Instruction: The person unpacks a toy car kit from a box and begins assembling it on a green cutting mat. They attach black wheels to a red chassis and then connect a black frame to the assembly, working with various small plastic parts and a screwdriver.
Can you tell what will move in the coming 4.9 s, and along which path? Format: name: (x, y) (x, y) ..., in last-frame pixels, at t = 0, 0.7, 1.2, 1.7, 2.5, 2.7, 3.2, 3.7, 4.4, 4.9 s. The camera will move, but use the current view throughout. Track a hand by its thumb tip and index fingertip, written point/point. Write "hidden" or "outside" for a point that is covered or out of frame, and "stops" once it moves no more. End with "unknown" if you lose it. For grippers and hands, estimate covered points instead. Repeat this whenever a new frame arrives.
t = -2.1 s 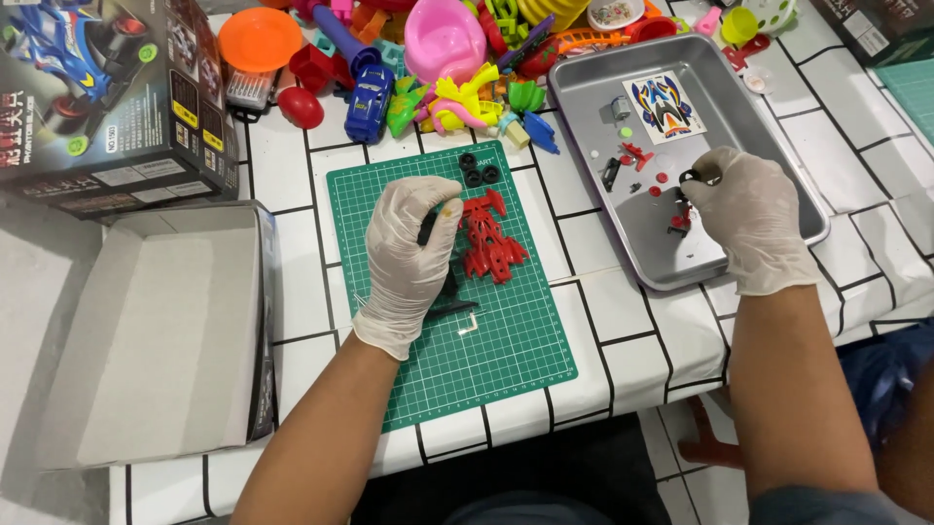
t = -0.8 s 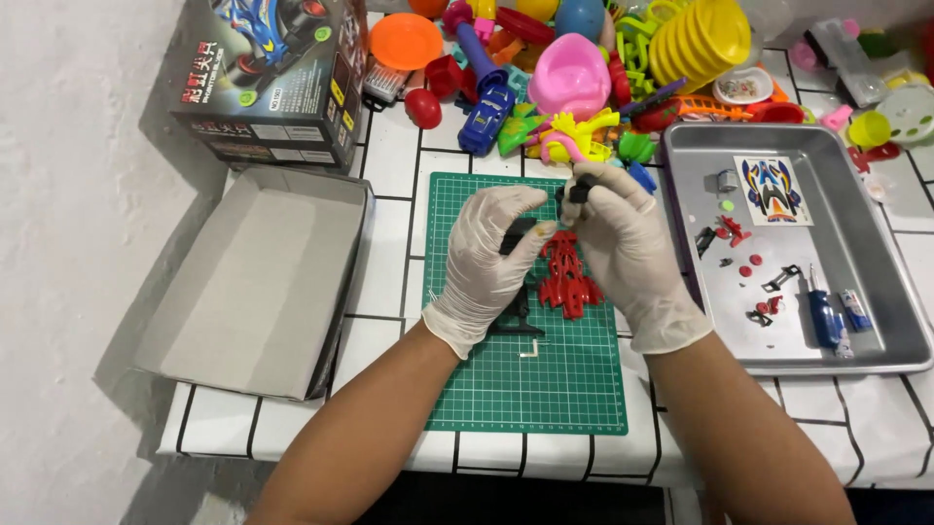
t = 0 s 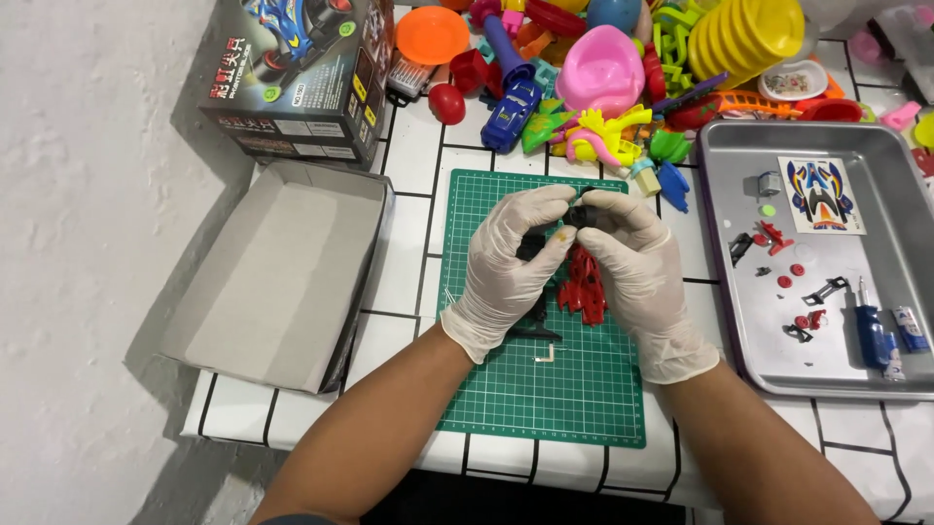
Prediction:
black wheel: (579, 216) (583, 219) (585, 220) (573, 214) (581, 224) (581, 223) (580, 224) (595, 208) (609, 192) hidden
left hand: (579, 227)/(566, 206) (578, 229)/(574, 205) (582, 231)/(577, 213) (582, 229)/(563, 209) (579, 234)/(576, 205) (577, 233)/(575, 206) (578, 230)/(576, 211) (575, 221)/(567, 201) (530, 204)/(533, 175) (526, 204)/(536, 177)
right hand: (576, 230)/(587, 194) (574, 232)/(586, 195) (585, 234)/(594, 200) (571, 242)/(582, 194) (585, 234)/(592, 205) (585, 234)/(592, 207) (582, 235)/(590, 219) (566, 238)/(580, 206) (607, 202)/(614, 184) (600, 211)/(589, 186)

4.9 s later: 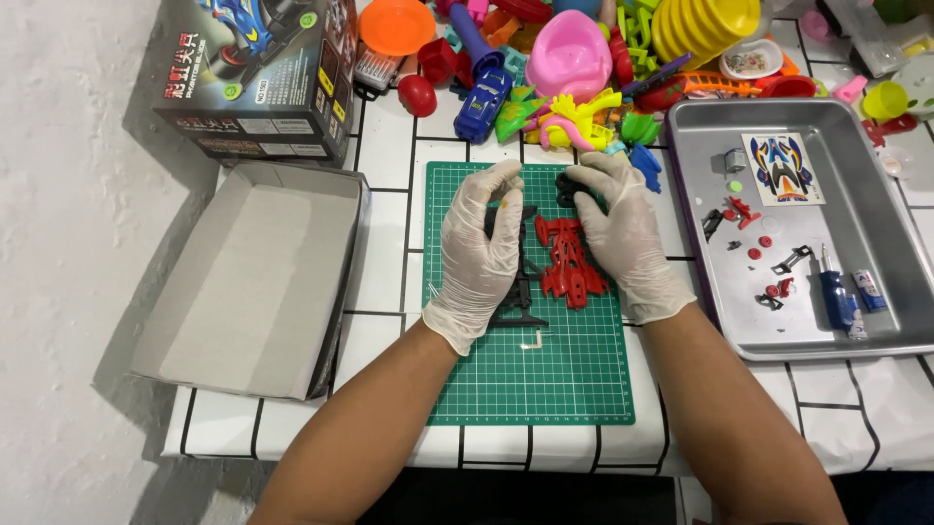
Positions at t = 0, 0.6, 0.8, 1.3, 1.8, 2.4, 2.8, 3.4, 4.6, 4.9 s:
left hand: (511, 190)/(519, 163) (510, 191)/(518, 164) (510, 192)/(520, 166) (509, 187)/(519, 164) (533, 240)/(532, 203) (516, 261)/(537, 210) (511, 261)/(532, 212) (510, 260)/(527, 212) (505, 179)/(506, 166) (500, 176)/(503, 164)
right hand: (581, 195)/(569, 170) (579, 192)/(555, 189) (580, 192)/(557, 189) (609, 175)/(597, 157) (609, 181)/(604, 212) (578, 254)/(602, 272) (575, 258)/(606, 283) (568, 259)/(596, 282) (599, 203)/(607, 217) (606, 196)/(610, 208)

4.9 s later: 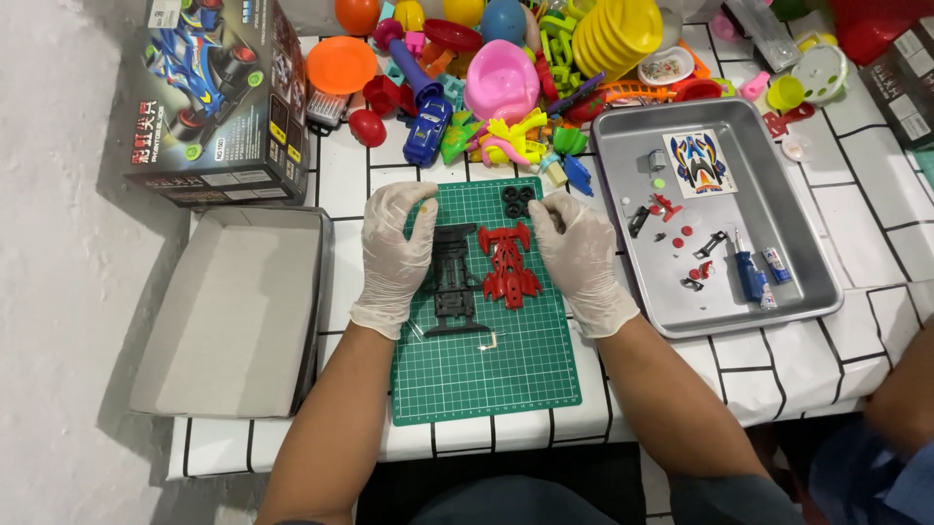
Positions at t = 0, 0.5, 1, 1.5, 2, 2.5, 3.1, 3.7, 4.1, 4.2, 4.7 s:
small green gear: (658, 182) hidden hidden hidden hidden hidden (452, 340) stops
left hand: (433, 201)/(435, 190) (424, 197)/(425, 185) (437, 200)/(435, 186) (436, 200)/(436, 186) (428, 204)/(427, 189) (433, 207)/(431, 195) (437, 210)/(435, 196) (442, 212)/(441, 207) (452, 218)/(452, 216) (459, 220)/(457, 218) (459, 220)/(463, 212)
right hand: (534, 206)/(538, 216) (613, 170)/(612, 165) (656, 187)/(662, 182) (625, 202)/(624, 192) (631, 200)/(629, 195) (485, 348)/(485, 341) (460, 352)/(464, 339) (517, 321)/(512, 317) (676, 166)/(664, 167) (677, 159)/(669, 162) (652, 151)/(657, 158)

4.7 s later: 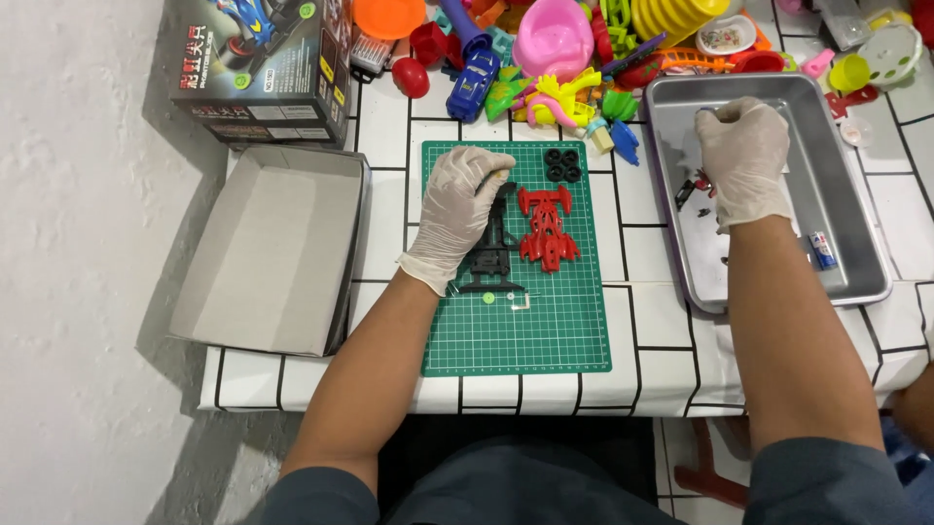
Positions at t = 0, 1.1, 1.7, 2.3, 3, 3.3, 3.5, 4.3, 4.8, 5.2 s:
small red spoiler piece: (703, 181) (703, 181) (706, 182) (728, 183) (758, 202) (680, 228) (599, 239) (573, 288) (570, 278) (574, 277)
left hand: (508, 173)/(513, 164) (545, 178)/(540, 176) (697, 188)/(689, 187) (694, 183)/(696, 186) (709, 181)/(708, 180) (612, 196)/(612, 191) (513, 208)/(510, 200) (502, 245)/(496, 245) (514, 300)/(509, 300) (514, 304)/(508, 302)
right hand: (707, 121)/(711, 128) (564, 280)/(565, 260) (722, 177)/(717, 170) (739, 179)/(738, 176) (771, 196)/(769, 190) (682, 221)/(685, 214) (602, 233)/(599, 215) (569, 279)/(564, 260) (572, 272)/(570, 260) (575, 274)/(574, 262)

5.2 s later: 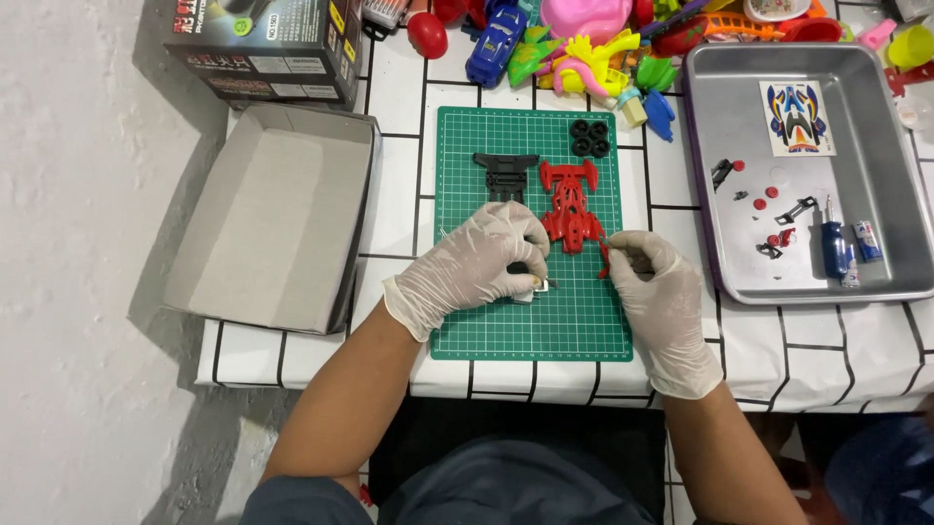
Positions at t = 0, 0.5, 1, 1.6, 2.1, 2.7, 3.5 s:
red car body shell: (571, 206) (571, 206) (571, 206) (571, 206) (575, 210) (582, 208) (589, 191)
small red spoiler piece: (604, 260) (598, 200) (586, 200) (592, 200) (605, 191) (604, 178) (604, 170)
left hand: (540, 286)/(534, 285) (590, 215)/(602, 188) (589, 203)/(597, 181) (582, 200)/(590, 186) (572, 248)/(581, 191) (570, 245)/(586, 194) (586, 237)/(600, 208)
right hand: (607, 256)/(607, 244) (596, 212)/(596, 183) (580, 203)/(579, 190) (573, 211)/(584, 191) (597, 203)/(605, 201) (610, 183)/(614, 184) (610, 169)/(613, 175)

